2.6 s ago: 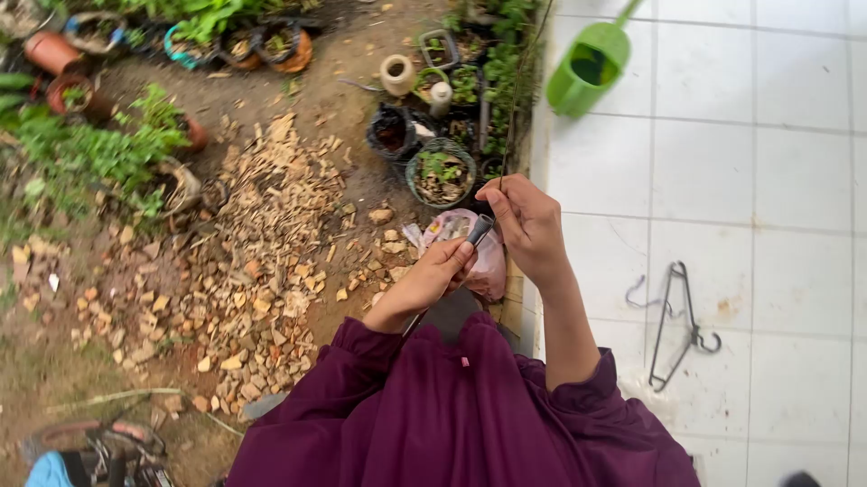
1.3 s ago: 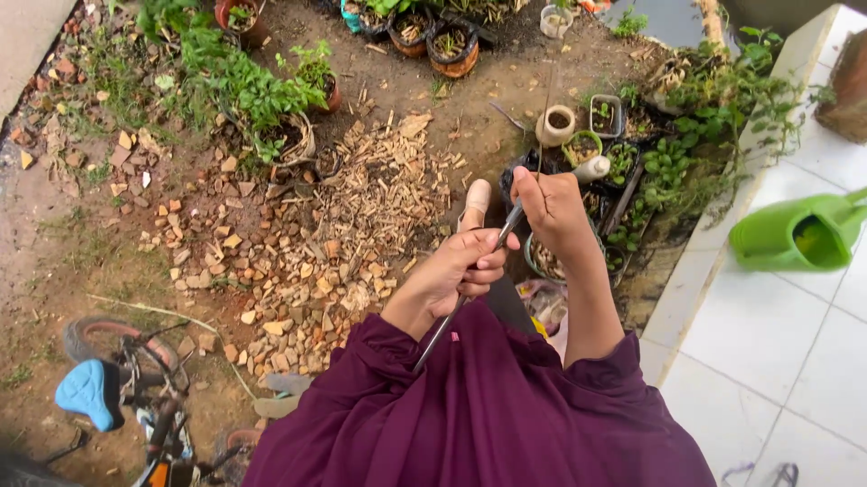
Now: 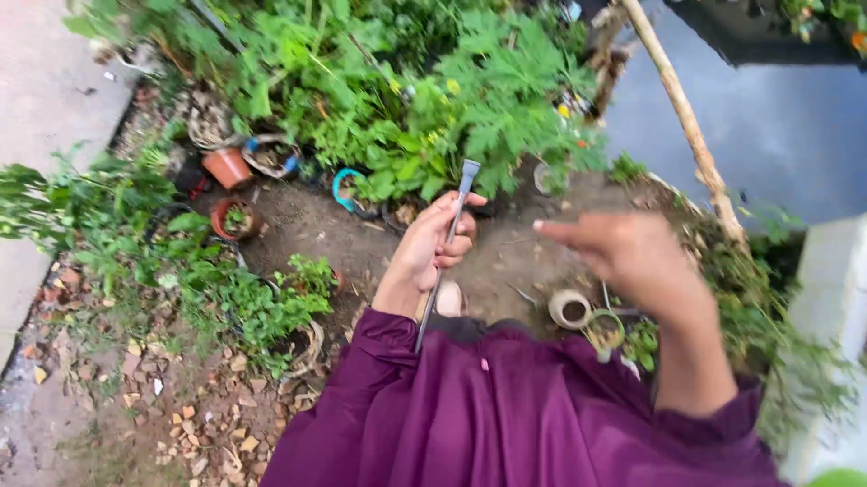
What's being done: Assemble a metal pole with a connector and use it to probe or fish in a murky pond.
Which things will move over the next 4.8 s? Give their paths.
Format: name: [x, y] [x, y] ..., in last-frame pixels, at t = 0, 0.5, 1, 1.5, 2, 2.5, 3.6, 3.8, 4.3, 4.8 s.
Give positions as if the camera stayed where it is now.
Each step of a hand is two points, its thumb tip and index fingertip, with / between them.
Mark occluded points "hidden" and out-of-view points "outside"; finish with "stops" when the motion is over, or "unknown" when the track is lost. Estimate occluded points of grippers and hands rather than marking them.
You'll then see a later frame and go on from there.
metal pole with grey end caps: [444, 257] [442, 199] [459, 208] [467, 215] [471, 218] [487, 211] [490, 217] [493, 218] [501, 218] [514, 237]
thin brown wire: hidden [479, 184] [537, 254] [601, 312] [612, 268] [552, 193] [544, 191] [551, 190] [559, 195] [726, 158]
left hand: [455, 201]/[476, 202] [454, 146]/[473, 133] [473, 154]/[488, 146] [479, 167]/[488, 151] [488, 169]/[501, 164] [512, 134]/[535, 113] [516, 132]/[529, 122] [520, 135]/[535, 124] [522, 139]/[541, 121] [538, 188]/[564, 176]
right hand: [573, 257]/[537, 230] [497, 211]/[495, 186] [494, 211]/[496, 185] [494, 229]/[499, 192] [516, 208]/[507, 171] [538, 190]/[541, 170] [529, 193]/[526, 170] [536, 190]/[534, 168] [546, 198]/[540, 174] [576, 185]/[576, 171]

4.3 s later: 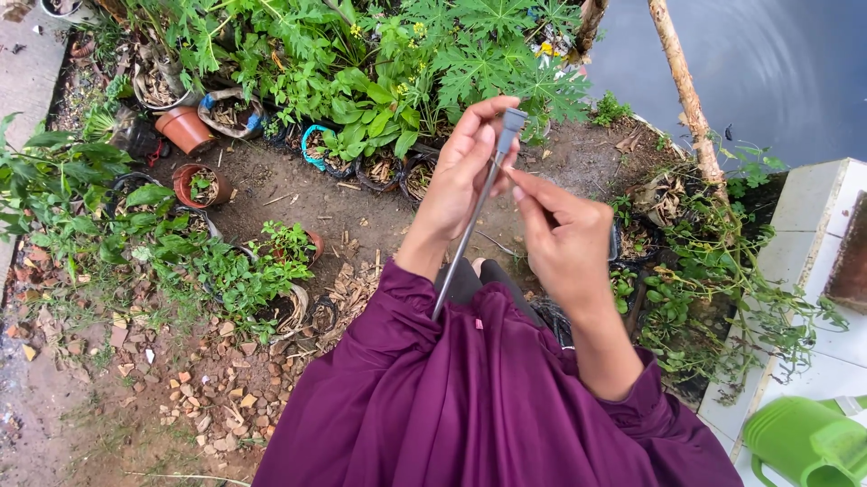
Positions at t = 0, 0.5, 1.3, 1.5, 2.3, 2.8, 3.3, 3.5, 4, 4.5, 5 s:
metal pole with grey end caps: [474, 216] [489, 239] [485, 239] [491, 250] [506, 260] [515, 274] [508, 272] [509, 278] [507, 287] [508, 289] [525, 245]
thin brown wire: [535, 189] [719, 150] [706, 51] [702, 25] [688, 40] [694, 47] [701, 54] [701, 56] [694, 67] [672, 115] [738, 146]
left hand: [490, 127]/[511, 104] [511, 185]/[540, 166] [521, 180]/[532, 201] [531, 190]/[545, 212] [551, 204]/[591, 206] [542, 204]/[597, 228] [543, 222]/[570, 236] [551, 231]/[575, 245] [557, 238]/[561, 260] [547, 242]/[554, 267] [543, 226]/[549, 246]
right hand: [521, 193]/[513, 167] [552, 183]/[552, 166] [559, 163]/[566, 124] [580, 159]/[567, 142] [590, 177]/[578, 168] [602, 199]/[602, 188] [593, 202]/[584, 191] [596, 208]/[589, 196] [602, 211]/[589, 198] [607, 191]/[587, 187] [599, 187]/[591, 175]

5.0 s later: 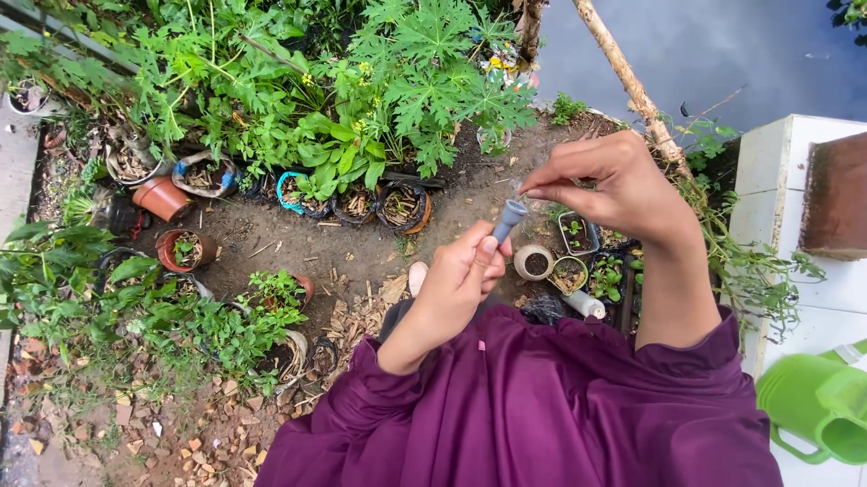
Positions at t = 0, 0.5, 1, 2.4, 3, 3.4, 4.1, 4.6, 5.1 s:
metal pole with grey end caps: [482, 260] [487, 255] [476, 193] [381, 278] [486, 169] [485, 162] [450, 220] [457, 227] [489, 169]
thin brown wire: [650, 139] [665, 128] [521, 177] [533, 108] [510, 174] hidden hidden hidden hidden
left hand: [495, 240]/[506, 257] [502, 235]/[510, 243] [477, 194]/[475, 196] [486, 242]/[487, 228] [486, 181]/[484, 167] [487, 161]/[485, 154] [456, 183]/[492, 199] [470, 212]/[482, 209] [483, 183]/[466, 183]
right hand: [538, 195]/[529, 186] [538, 185]/[528, 177] [524, 183]/[517, 170] [511, 209]/[497, 211] [503, 192]/[502, 165] [494, 145]/[495, 147] [482, 180]/[480, 171] [499, 196]/[498, 179] [502, 166]/[508, 156]

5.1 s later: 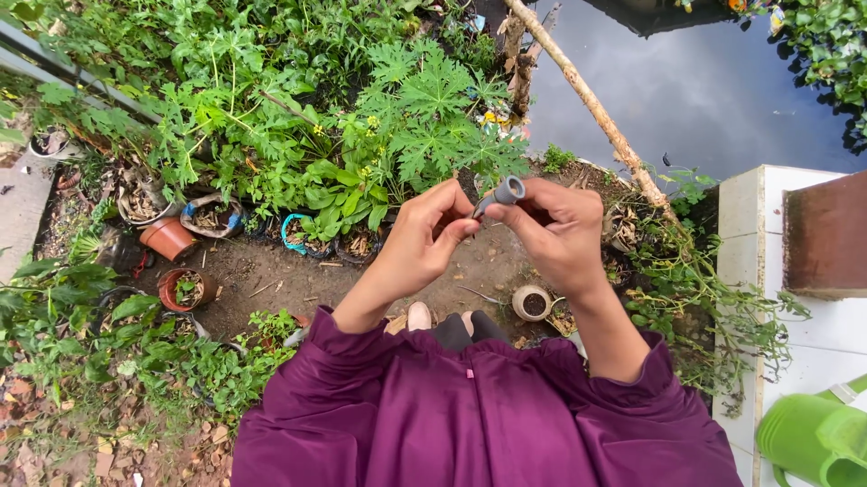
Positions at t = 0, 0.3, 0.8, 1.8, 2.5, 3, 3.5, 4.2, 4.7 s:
metal pole with grey end caps: [481, 210] [480, 199] [389, 268] [287, 281] [440, 269] [433, 285] [443, 283] [450, 295] [462, 310]
thin brown wire: hidden hidden hidden [472, 222] [461, 192] hidden hidden hidden hidden
left hand: [475, 222]/[460, 222] [477, 214]/[481, 197] [468, 206]/[476, 197] [464, 171]/[469, 185] [480, 234]/[504, 256] [444, 228]/[458, 243] [446, 224]/[470, 249] [486, 294]/[499, 294] [489, 311]/[500, 312]
right hand: [492, 207]/[497, 199] [493, 196]/[496, 192] [500, 188]/[490, 195] [493, 184]/[478, 162] [478, 214]/[482, 204] [489, 251]/[468, 221] [477, 243]/[492, 231] [492, 301]/[497, 281] [492, 328]/[508, 308]

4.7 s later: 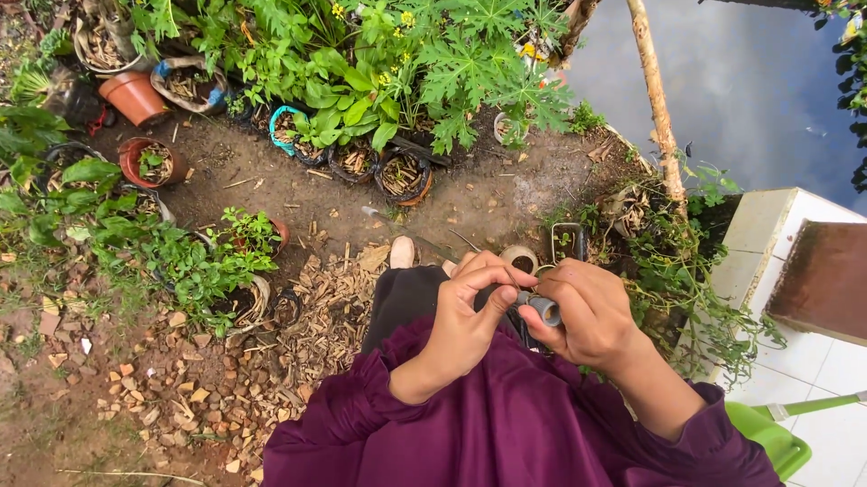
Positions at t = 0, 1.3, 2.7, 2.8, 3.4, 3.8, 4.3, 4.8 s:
metal pole with grey end caps: [488, 279] [400, 295] [406, 283] [409, 275] [407, 290] [424, 307] [420, 289] [383, 262]
thin brown wire: hidden hidden hidden hidden [544, 259] [546, 275] [550, 204] [553, 140]
left hand: [522, 288]/[528, 289] [512, 270]/[523, 232] [532, 254]/[535, 236] [533, 258]/[531, 242] [529, 270]/[523, 265] [536, 287]/[522, 285] [533, 242]/[532, 231] [536, 155]/[530, 150]
right hand: [517, 305]/[540, 288] [552, 232]/[552, 241] [545, 253]/[540, 213] [541, 259]/[537, 222] [534, 275]/[531, 244] [541, 291]/[540, 270] [562, 238]/[569, 227] [564, 193]/[569, 145]

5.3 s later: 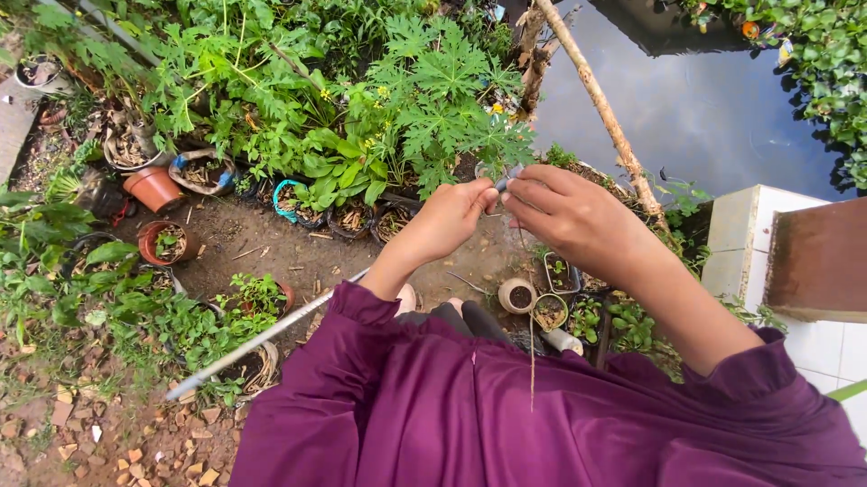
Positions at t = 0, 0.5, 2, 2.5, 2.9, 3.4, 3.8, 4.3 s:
metal pole with grey end caps: [344, 285] [386, 249] [484, 259] [487, 236] [512, 258] [455, 203] [399, 236] [370, 278]
thin brown wire: [530, 291] [413, 307] [503, 249] [523, 217] [538, 192] [557, 161] [515, 185] [488, 254]
left hand: [493, 194]/[488, 203] [495, 232]/[489, 216] [499, 255]/[500, 261] [491, 243]/[494, 249] [490, 263]/[518, 292] [468, 200]/[464, 209] [439, 204]/[431, 224] [431, 240]/[423, 255]
right hand: [516, 225]/[504, 198] [515, 246]/[506, 230] [492, 268]/[499, 221] [483, 252]/[506, 233] [553, 241]/[569, 213] [569, 151]/[565, 165] [545, 162]/[536, 133] [500, 212]/[503, 171]

